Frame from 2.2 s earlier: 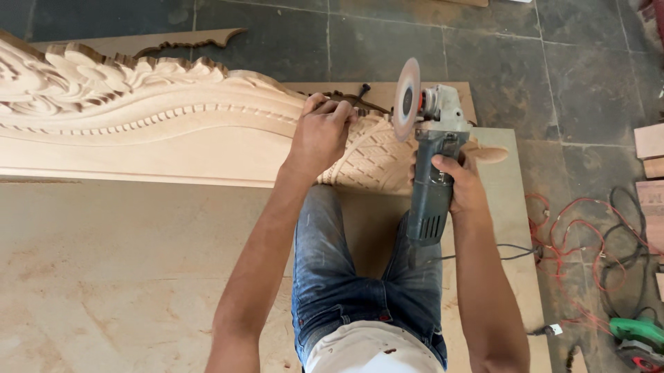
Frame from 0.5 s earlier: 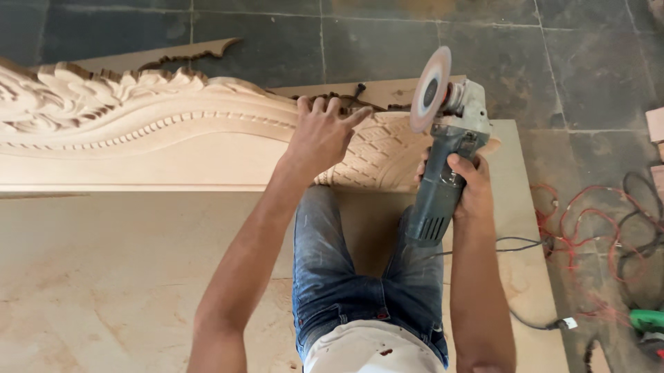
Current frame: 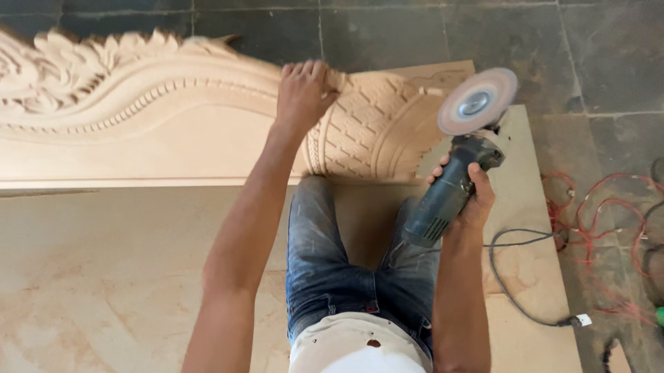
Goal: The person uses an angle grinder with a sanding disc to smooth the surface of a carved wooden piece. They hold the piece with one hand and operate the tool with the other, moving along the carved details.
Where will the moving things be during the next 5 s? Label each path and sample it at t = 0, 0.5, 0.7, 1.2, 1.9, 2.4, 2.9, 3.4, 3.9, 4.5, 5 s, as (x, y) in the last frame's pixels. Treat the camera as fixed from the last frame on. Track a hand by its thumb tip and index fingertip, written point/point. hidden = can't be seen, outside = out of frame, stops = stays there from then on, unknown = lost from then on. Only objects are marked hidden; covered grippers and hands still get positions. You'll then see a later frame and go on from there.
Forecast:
angle grinder with orange sanding disc: (464, 164) (468, 188) (465, 191) (460, 190) (443, 159) (457, 150) (464, 155) (460, 157) (457, 153) (472, 139) (479, 157)
long carved wooden panel: (226, 116) (245, 99) (251, 106) (235, 115) (223, 126) (271, 142) (282, 145) stops
left hand: (337, 94)/(325, 71) (325, 70)/(333, 39) (328, 73)/(342, 42) (321, 89)/(337, 60) (323, 100)/(313, 85) (384, 125)/(370, 114) (389, 128)/(384, 116) (387, 128)/(382, 117) (386, 122)/(385, 118) (376, 121)/(384, 112) (387, 129)/(373, 121)
right hand: (476, 167)/(456, 152) (482, 190)/(459, 178) (478, 192)/(456, 181) (467, 195)/(450, 179) (486, 159)/(428, 153) (493, 144)/(440, 142) (467, 155)/(451, 143) (459, 157)/(445, 147) (443, 161)/(449, 147) (470, 147)/(459, 128) (507, 148)/(464, 145)

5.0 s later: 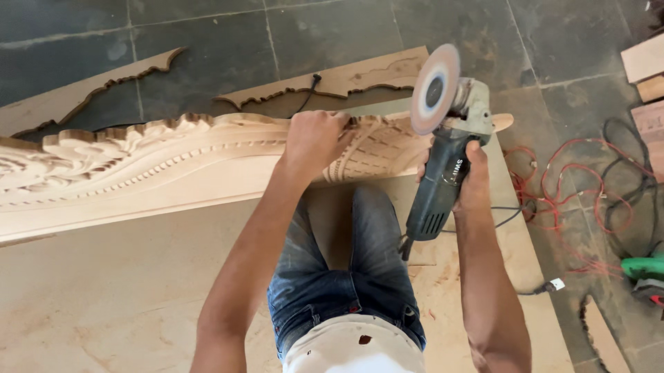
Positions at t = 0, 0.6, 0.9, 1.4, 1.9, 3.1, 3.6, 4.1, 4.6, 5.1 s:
angle grinder with orange sanding disc: (451, 153) (505, 132) (473, 122) (462, 116) (466, 120) (461, 121) stops
long carved wooden panel: (251, 162) (243, 162) (242, 162) (240, 163) (240, 164) (237, 163) stops
right hand: (477, 144)/(435, 141) (485, 154)/(506, 114) (467, 152)/(484, 113) (456, 146)/(481, 108) (459, 150)/(479, 115) (453, 153)/(466, 109) (455, 154)/(475, 115) (457, 153)/(477, 116) (456, 157)/(478, 121) (453, 156)/(475, 122)

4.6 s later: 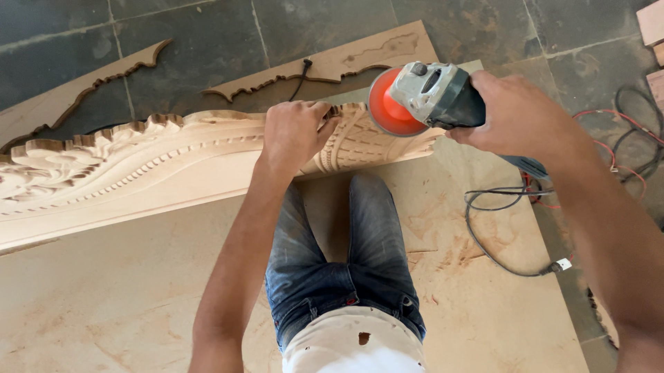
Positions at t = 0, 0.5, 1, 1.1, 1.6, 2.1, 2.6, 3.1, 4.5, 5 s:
angle grinder with orange sanding disc: (459, 105) (458, 105) (458, 104) (457, 107) (479, 122) (464, 230) (484, 209) (510, 114) (453, 96) (449, 101)
left hand: (339, 120)/(326, 112) (339, 122)/(326, 113) (338, 121)/(325, 112) (339, 121)/(325, 112) (337, 119)/(326, 105) (349, 107)/(349, 88) (338, 122)/(326, 105) (334, 131)/(313, 125) stops
right hand: (451, 139)/(473, 99) (448, 138)/(471, 100) (450, 139)/(470, 100) (446, 141)/(467, 100) (464, 150)/(484, 106) (452, 233)/(469, 232) (501, 211)/(482, 187) (492, 133)/(503, 96) (447, 128)/(469, 89) (443, 133)/(461, 93)

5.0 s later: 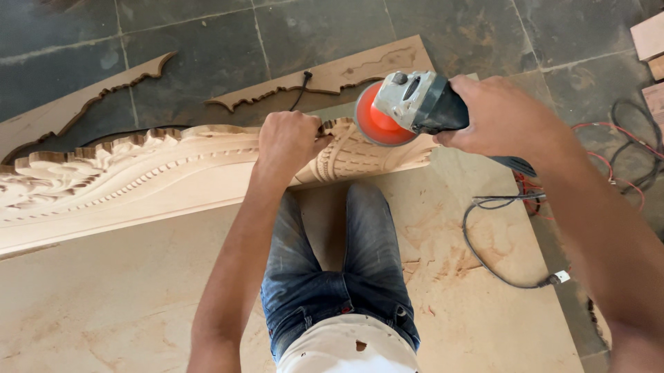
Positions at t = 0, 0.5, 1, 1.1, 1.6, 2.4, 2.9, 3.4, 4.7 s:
angle grinder with orange sanding disc: (444, 112) (447, 112) (446, 109) (445, 108) (445, 111) (448, 113) (483, 115) (508, 196) (464, 96)
left hand: (332, 142)/(311, 137) (331, 141)/(311, 137) (331, 142)/(309, 139) (332, 142)/(309, 139) (331, 142)/(308, 138) (331, 142)/(309, 139) (334, 138)/(321, 121) (349, 123)/(339, 110) (351, 132)/(333, 127)
right hand: (438, 144)/(455, 104) (442, 144)/(456, 99) (443, 140)/(462, 101) (441, 140)/(460, 103) (439, 143)/(456, 102) (444, 143)/(454, 100) (474, 145)/(490, 96) (545, 203)/(496, 182) (462, 127)/(484, 87)

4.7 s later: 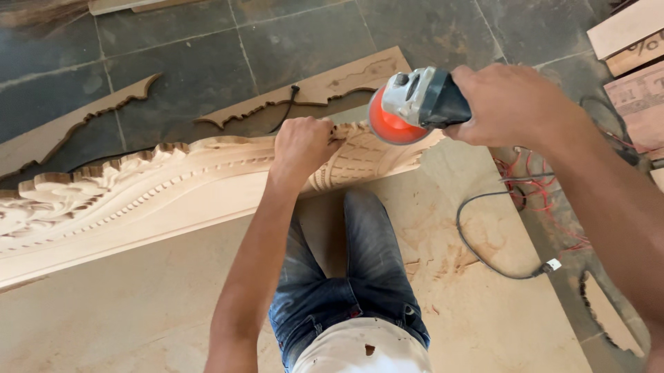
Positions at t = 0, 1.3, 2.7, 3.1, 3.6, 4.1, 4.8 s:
angle grinder with orange sanding disc: (452, 104) (409, 102) (417, 95) (414, 103) (418, 99) (423, 96) (454, 96)
right hand: (453, 133)/(469, 95) (442, 128)/(449, 85) (450, 123)/(461, 78) (447, 130)/(456, 89) (448, 126)/(457, 82) (451, 124)/(462, 77) (476, 125)/(490, 88)

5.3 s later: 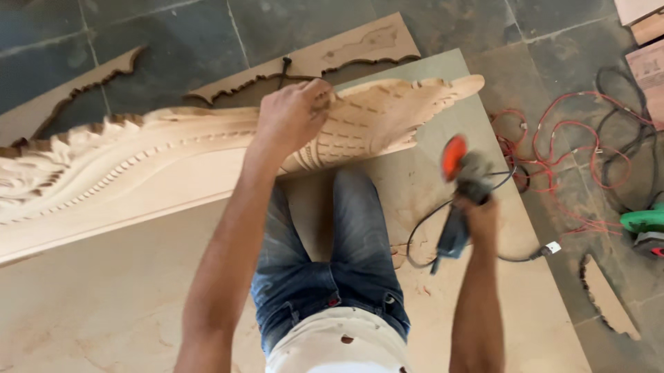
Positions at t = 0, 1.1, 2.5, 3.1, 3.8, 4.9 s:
angle grinder with orange sanding disc: (466, 197) (421, 273) stops
long carved wooden panel: (202, 159) (192, 167) (193, 139) (189, 130) (188, 136) (187, 145)
left hand: (327, 113)/(328, 91) (296, 110)/(291, 102) (279, 76)/(267, 59) (270, 68)/(261, 47) (266, 78)/(263, 58) (269, 91)/(267, 67)
right hand: (459, 199)/(465, 183) (384, 140)/(396, 114) (338, 82)/(336, 42) (333, 73)/(330, 36) (328, 85)/(320, 53) (325, 105)/(326, 57)

